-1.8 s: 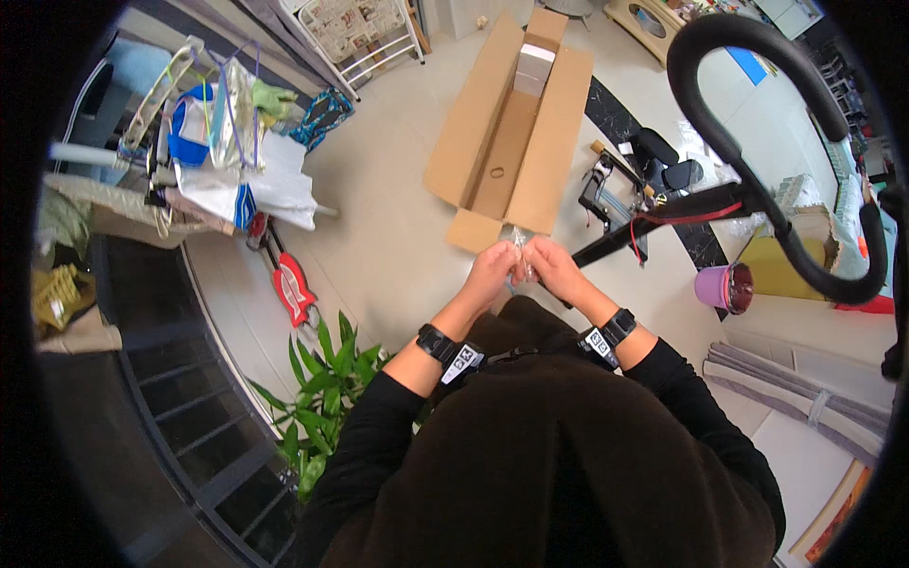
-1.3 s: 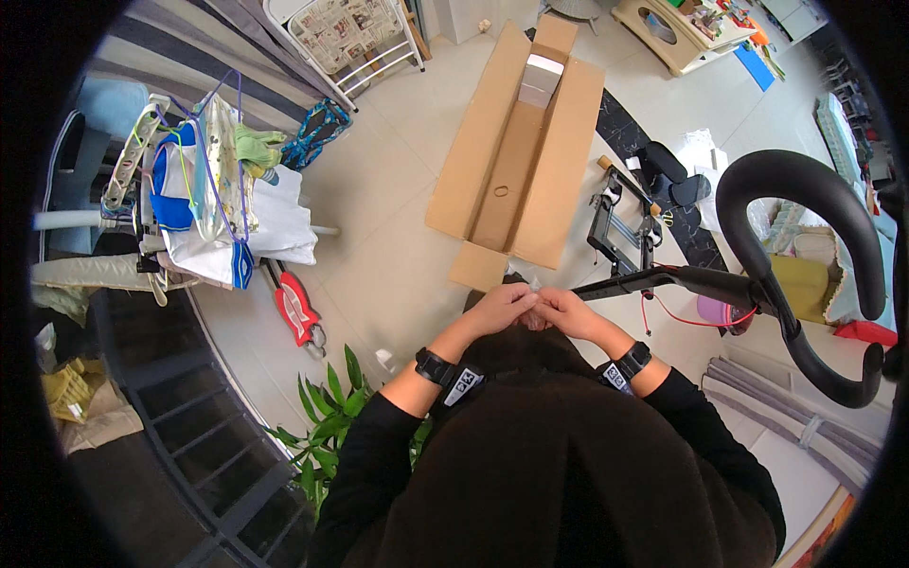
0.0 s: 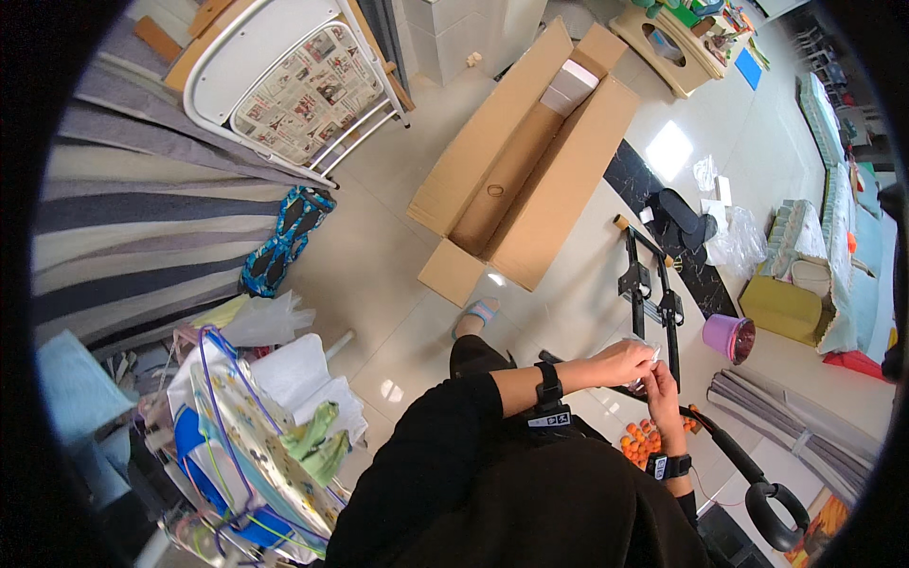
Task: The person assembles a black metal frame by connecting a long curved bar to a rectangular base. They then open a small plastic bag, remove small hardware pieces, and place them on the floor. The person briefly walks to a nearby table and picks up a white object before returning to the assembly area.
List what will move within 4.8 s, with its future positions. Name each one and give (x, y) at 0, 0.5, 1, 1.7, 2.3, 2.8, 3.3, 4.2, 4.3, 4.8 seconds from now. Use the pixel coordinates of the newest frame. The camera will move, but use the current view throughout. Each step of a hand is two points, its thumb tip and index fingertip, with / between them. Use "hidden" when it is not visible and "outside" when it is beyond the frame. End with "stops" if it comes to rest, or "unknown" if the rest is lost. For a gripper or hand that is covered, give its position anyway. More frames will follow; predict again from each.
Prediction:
small clear plastic bag: (649, 361) (661, 337) (671, 348) (651, 444) (647, 500) (658, 529) (650, 522) (658, 522) (659, 520) (658, 513)
white and yellow grease tube: hidden hidden hidden hidden hidden (667, 525) (659, 521) (669, 507) (669, 505) (669, 499)
left hand: (649, 362)/(642, 363) (671, 334)/(652, 341) (675, 343)/(662, 354) (663, 438)/(653, 441) (652, 489)/(644, 484) (666, 518)/(657, 522) (659, 516)/(659, 511) (660, 510)/(670, 506) (662, 507)/(671, 505) (667, 501)/(672, 498)
right hand: (648, 371)/(642, 375) (667, 336)/(658, 343) (665, 356)/(659, 357) (660, 446)/(651, 448) (649, 515)/(647, 515) (661, 543)/(662, 540) (655, 537)/(659, 533) (666, 540)/(665, 537) (665, 537)/(663, 534) (653, 554)/(660, 548)

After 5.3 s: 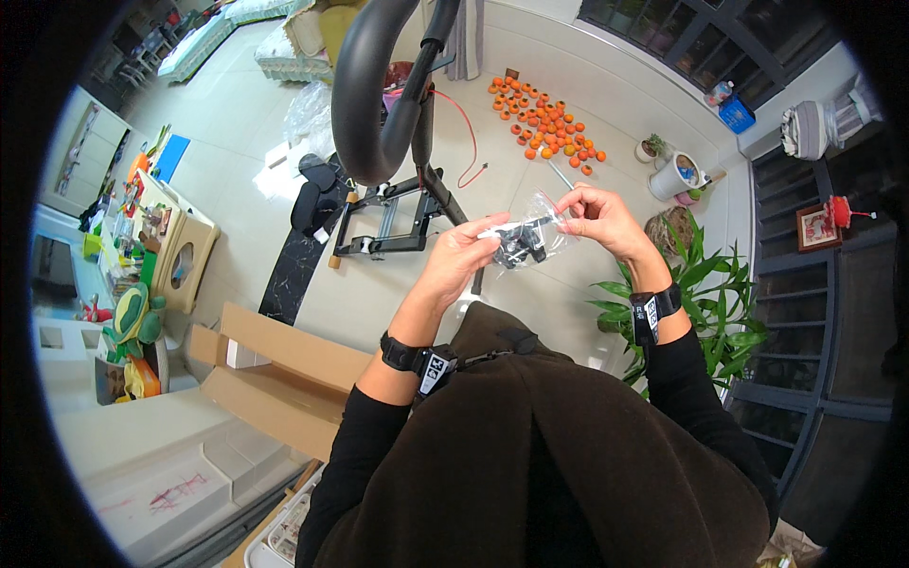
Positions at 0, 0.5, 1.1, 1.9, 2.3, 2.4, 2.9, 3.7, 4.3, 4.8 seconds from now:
small clear plastic bag: (527, 236) (528, 229) (511, 238) (527, 245) (516, 271) (512, 276) (504, 278) (502, 267) (505, 269) (497, 269)
white and yellow grease tube: (504, 229) (507, 224) (501, 224) (511, 238) (502, 269) (503, 274) (499, 278) (498, 267) (501, 267) (489, 269)
silver hex key: (561, 175) (572, 162) hidden hidden hidden hidden hidden hidden hidden (525, 278)
black star knob bolt: hidden hidden hidden hidden hidden hidden (522, 269) (519, 262) (535, 260) (548, 259)
small flat metal wrench: hidden (571, 208) hidden hidden (501, 307) (501, 307) hidden hidden hidden hidden
left hand: (499, 238)/(507, 217) (493, 233)/(503, 216) (492, 226)/(496, 215) (513, 240)/(514, 234) (503, 269)/(502, 269) (503, 273)/(503, 271) (493, 277)/(492, 277) (490, 267)/(490, 266) (491, 264)/(491, 266) (481, 271)/(481, 269)
right hand: (562, 228)/(558, 212) (590, 187)/(586, 187) (533, 244)/(524, 238) (527, 263)/(519, 260) (518, 282)/(512, 281) (516, 283)/(511, 283) (518, 284)/(516, 286) (505, 273)/(508, 270) (506, 274)/(507, 274) (529, 282)/(525, 282)

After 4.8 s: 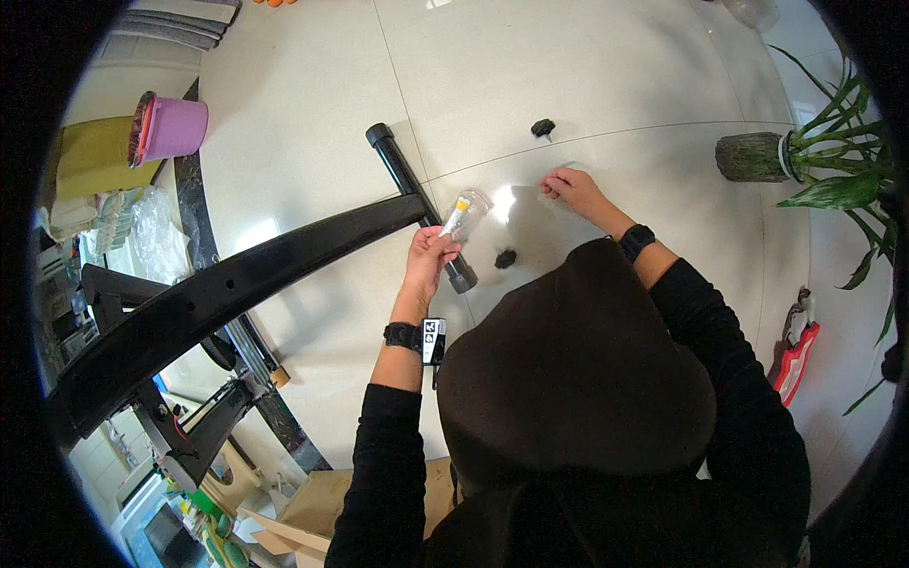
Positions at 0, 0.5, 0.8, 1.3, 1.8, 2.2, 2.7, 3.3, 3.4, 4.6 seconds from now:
small clear plastic bag: (466, 213) (478, 196) (452, 197) (457, 189) (469, 190) (466, 198) (475, 208) stops
white and yellow grease tube: (456, 216) (469, 199) (447, 209) (462, 198) (490, 176) (502, 152) (482, 157) (441, 176) stops
silver hex key: (534, 186) (558, 187) (553, 209) stops
left hand: (445, 233)/(443, 228) (453, 216)/(461, 213) (432, 218)/(448, 216) (443, 213)/(464, 217) (442, 211)/(451, 225) (441, 216)/(456, 225) (458, 207)/(439, 188) (439, 187)/(435, 185) (435, 185)/(434, 185) (420, 180)/(428, 185)
right hand: (548, 180)/(541, 183) (577, 178)/(567, 175) (545, 175)/(544, 167) (484, 172)/(479, 168) (511, 152)/(513, 152) (532, 138)/(534, 147) (517, 142)/(516, 147) (485, 168)/(480, 175) (483, 170)/(479, 178) (467, 195)/(461, 190)

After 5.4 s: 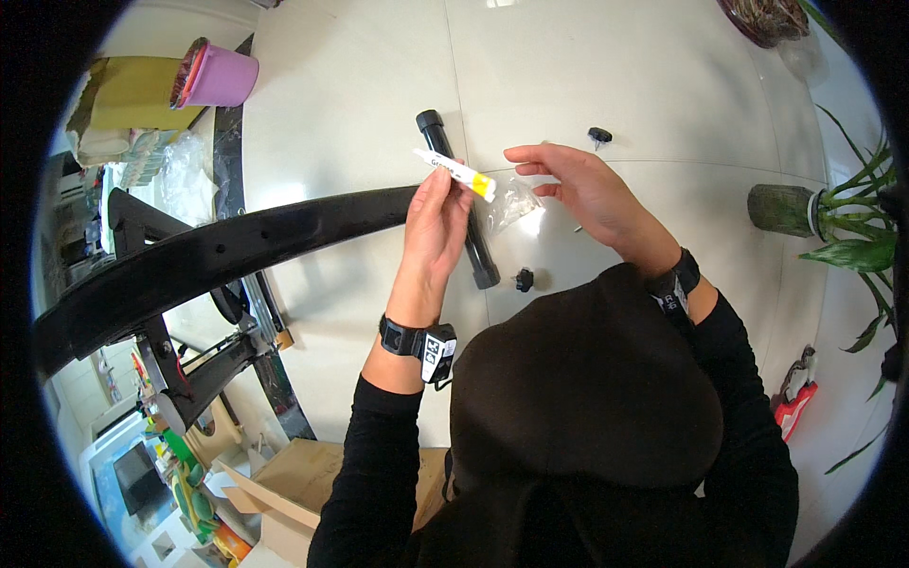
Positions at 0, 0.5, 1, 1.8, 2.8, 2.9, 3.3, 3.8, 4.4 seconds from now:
white and yellow grease tube: (460, 173) (395, 221) (399, 204) (434, 190) (457, 207) (458, 207) (460, 203) (465, 201) (477, 198)
left hand: (436, 166)/(455, 165) (400, 209)/(393, 214) (406, 198)/(399, 195) (422, 193)/(440, 192) (445, 210)/(451, 209) (443, 207)/(450, 206) (440, 195)/(452, 201) (449, 195)/(458, 195) (470, 195)/(476, 199)
right hand: (550, 143)/(510, 159) (581, 111)/(468, 154) (571, 118)/(469, 158) (535, 135)/(483, 156) (509, 168)/(495, 165) (502, 178)/(492, 167) (496, 190)/(499, 168) (497, 186)/(498, 163) (487, 205)/(498, 183)

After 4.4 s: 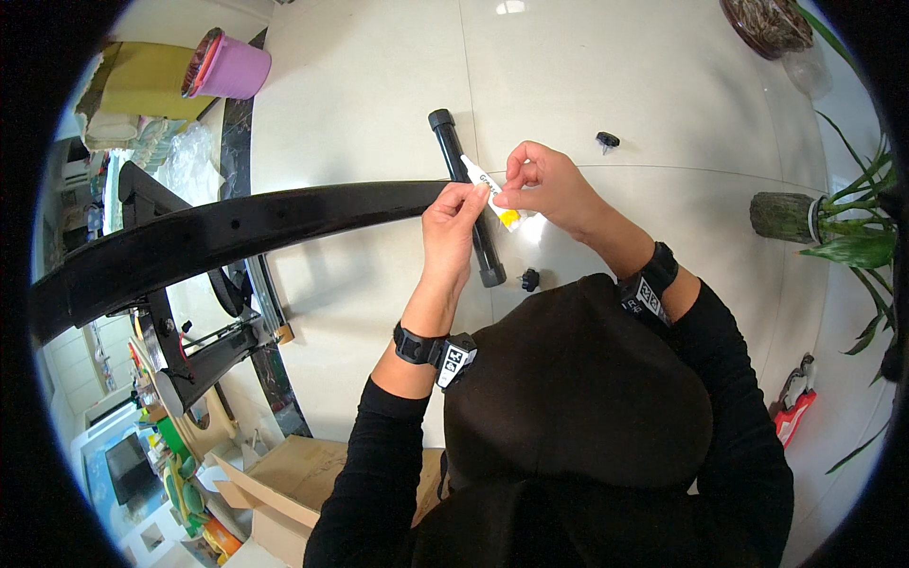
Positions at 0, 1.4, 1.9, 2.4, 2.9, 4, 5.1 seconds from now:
white and yellow grease tube: (490, 193) (477, 189) (459, 185) (482, 184) (514, 187) (550, 169) (542, 184)
left hand: (483, 190)/(488, 194) (464, 184)/(472, 180) (444, 175)/(456, 178) (469, 185)/(472, 192) (505, 180)/(510, 185) (416, 260)/(434, 256) (423, 253)/(445, 245)
right hand: (500, 200)/(511, 179) (525, 141)/(520, 134) (526, 148)/(521, 134) (582, 155)/(578, 146) (546, 164)/(545, 156) (552, 153)/(556, 157) (611, 105)/(545, 111)

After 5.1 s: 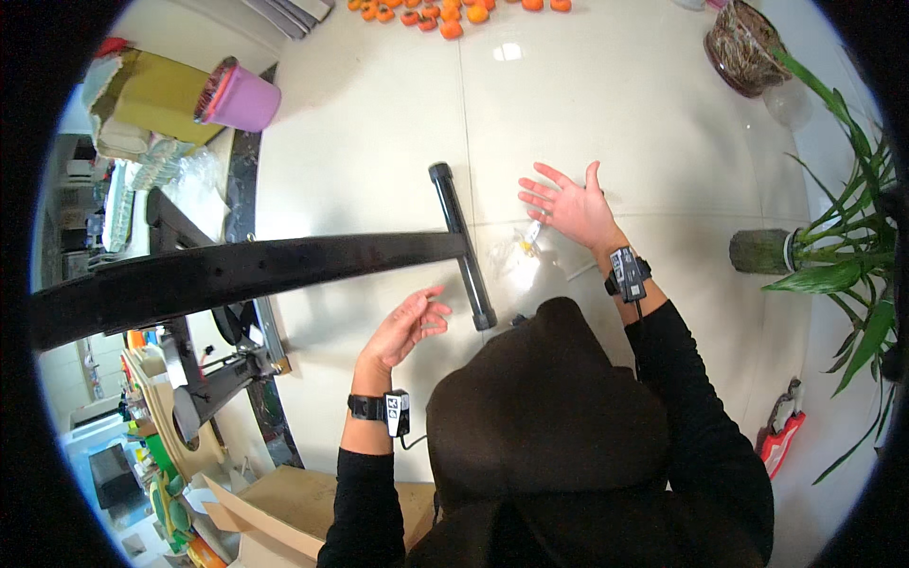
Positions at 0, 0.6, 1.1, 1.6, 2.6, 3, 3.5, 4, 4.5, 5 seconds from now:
left hand: (422, 298)/(442, 291) (355, 404)/(374, 389) (205, 501)/(220, 498) outside outside/(197, 560) (172, 528)/(170, 519) (141, 486)/(139, 478) (105, 416)/(109, 413) (135, 409)/(144, 417) (168, 415)/(170, 418)
right hand: (596, 161)/(536, 168) (555, 41)/(449, 66) (417, 8)/(283, 121) unknown

